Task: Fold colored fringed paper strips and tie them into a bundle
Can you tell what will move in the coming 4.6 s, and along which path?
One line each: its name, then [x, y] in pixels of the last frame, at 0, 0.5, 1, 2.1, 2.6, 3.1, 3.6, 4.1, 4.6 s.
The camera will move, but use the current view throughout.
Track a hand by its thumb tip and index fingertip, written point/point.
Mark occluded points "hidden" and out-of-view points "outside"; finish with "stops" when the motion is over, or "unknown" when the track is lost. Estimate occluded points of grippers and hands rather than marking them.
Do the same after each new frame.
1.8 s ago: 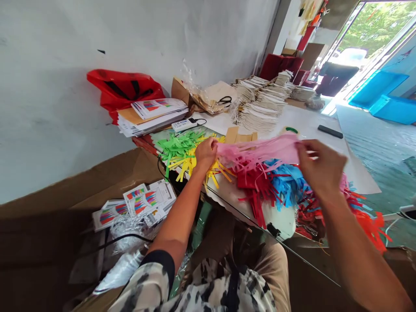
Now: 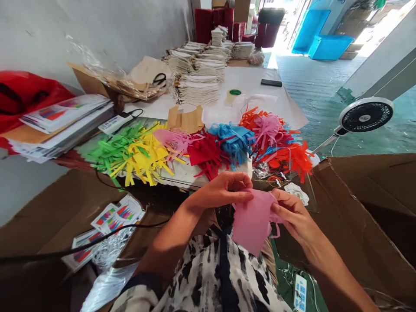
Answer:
pink fringed paper sheet: [254, 217] [250, 180] [249, 184] [247, 181] [247, 180] [259, 180] [253, 181] [252, 181] [251, 188]
left hand: [258, 199]/[247, 196] [248, 190]/[250, 165] [254, 209]/[251, 189] [236, 175]/[234, 178] [236, 173]/[233, 174] [244, 190]/[252, 185] [244, 195]/[248, 189] [240, 181]/[241, 174] [243, 199]/[248, 191]
right hand: [271, 204]/[267, 206] [259, 175]/[262, 169] [257, 204]/[253, 184] [258, 179]/[262, 180] [257, 177]/[262, 179] [286, 173]/[283, 166] [264, 200]/[258, 189] [264, 198]/[260, 190] [261, 199]/[253, 193]

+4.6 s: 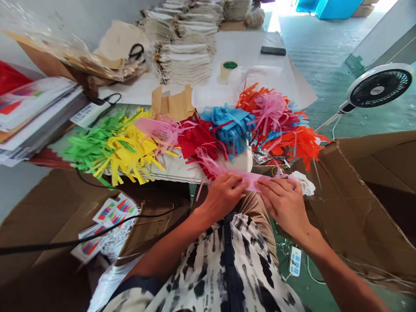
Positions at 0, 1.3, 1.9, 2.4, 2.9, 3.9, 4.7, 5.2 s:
pink fringed paper sheet: [252, 180] [253, 178] [255, 178] [254, 181] [252, 185] [249, 183] [244, 184] [251, 187]
left hand: [243, 192]/[248, 183] [245, 178]/[250, 176] [239, 181]/[247, 179] [245, 191]/[252, 184] [241, 187]/[239, 185] [238, 180]/[234, 181] [233, 175]/[231, 176] [245, 190]/[247, 189]
right hand: [262, 191]/[254, 185] [260, 181]/[255, 175] [268, 190]/[263, 183] [255, 193]/[253, 183] [266, 189]/[262, 189] [262, 184]/[265, 188] [257, 192]/[249, 188] [257, 192]/[254, 190]

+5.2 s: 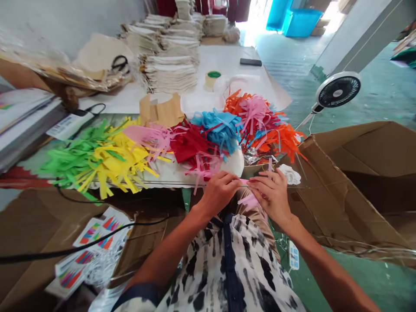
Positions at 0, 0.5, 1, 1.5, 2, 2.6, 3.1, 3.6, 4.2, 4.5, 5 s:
pink fringed paper sheet: [245, 183] [245, 182] [245, 182] [244, 183] [248, 183] [208, 176] [267, 196] [262, 212] [260, 196] [259, 208] [254, 216]
left hand: [240, 186]/[241, 185] [237, 185]/[238, 187] [235, 181]/[230, 181] [234, 179]/[232, 178] [233, 188]/[243, 183] [241, 192]/[244, 190] [279, 190]/[281, 199] [286, 196]/[275, 195] [285, 182]/[274, 183] [275, 196]/[269, 198] [275, 194]/[275, 191]
right hand: [251, 187]/[248, 185] [257, 187]/[250, 186] [256, 185]/[258, 185] [255, 182]/[259, 184] [264, 183]/[261, 177] [252, 194]/[246, 188] [291, 190]/[288, 185] [281, 182]/[279, 185] [283, 175]/[274, 175] [276, 189]/[273, 193] [278, 192]/[274, 192]

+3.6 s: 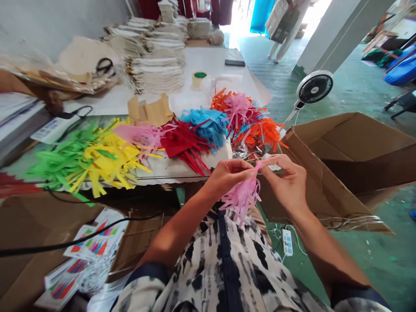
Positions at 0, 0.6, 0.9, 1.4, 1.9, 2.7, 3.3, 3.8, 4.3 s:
pink fringed paper sheet: [244, 191] [241, 176] [241, 187] [238, 195] [204, 160] [190, 166] [249, 174] [276, 171] [263, 203]
left hand: [262, 173]/[255, 175] [260, 161]/[253, 165] [255, 175]/[250, 179] [256, 175]/[256, 173] [210, 140]/[211, 147] [198, 139]/[201, 147] [254, 175]/[256, 177] [305, 142]/[307, 144] [287, 179]/[286, 181]
right hand: [259, 164]/[259, 167] [259, 156]/[253, 157] [254, 169]/[252, 173] [258, 172]/[254, 173] [196, 95]/[197, 99] [187, 95]/[189, 96] [264, 171]/[264, 167] [338, 164]/[340, 162] [296, 178]/[301, 173]

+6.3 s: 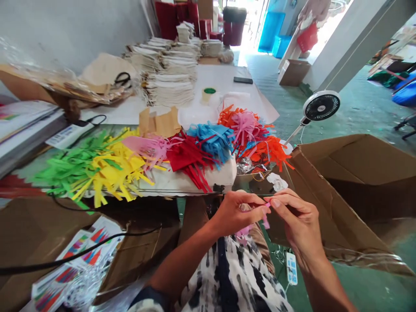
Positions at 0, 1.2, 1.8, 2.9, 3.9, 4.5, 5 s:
pink fringed paper sheet: [254, 215] [241, 124] [239, 127] stops
yellow fringed paper sheet: hidden hidden hidden hidden [101, 171] [90, 170] [92, 170]
left hand: [269, 211]/[269, 215] [101, 162]/[105, 158] [104, 190]/[99, 178] [114, 179]/[116, 174] [96, 189]/[89, 173] [81, 178]/[83, 178] [88, 175]/[92, 177]
right hand: [271, 204]/[268, 201] [227, 121]/[226, 117] [132, 167]/[136, 170] [229, 173]/[227, 170] [112, 169]/[116, 173] [101, 166]/[101, 167] [101, 166]/[103, 168]

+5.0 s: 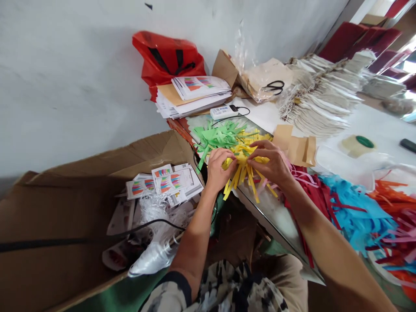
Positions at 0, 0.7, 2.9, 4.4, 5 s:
yellow fringed paper sheet: [242, 157] [253, 157] outside outside [380, 300]
left hand: [238, 159]/[236, 160] [240, 166]/[244, 159] [366, 250]/[361, 247] unknown
right hand: [250, 159]/[248, 161] [258, 151]/[257, 151] outside unknown

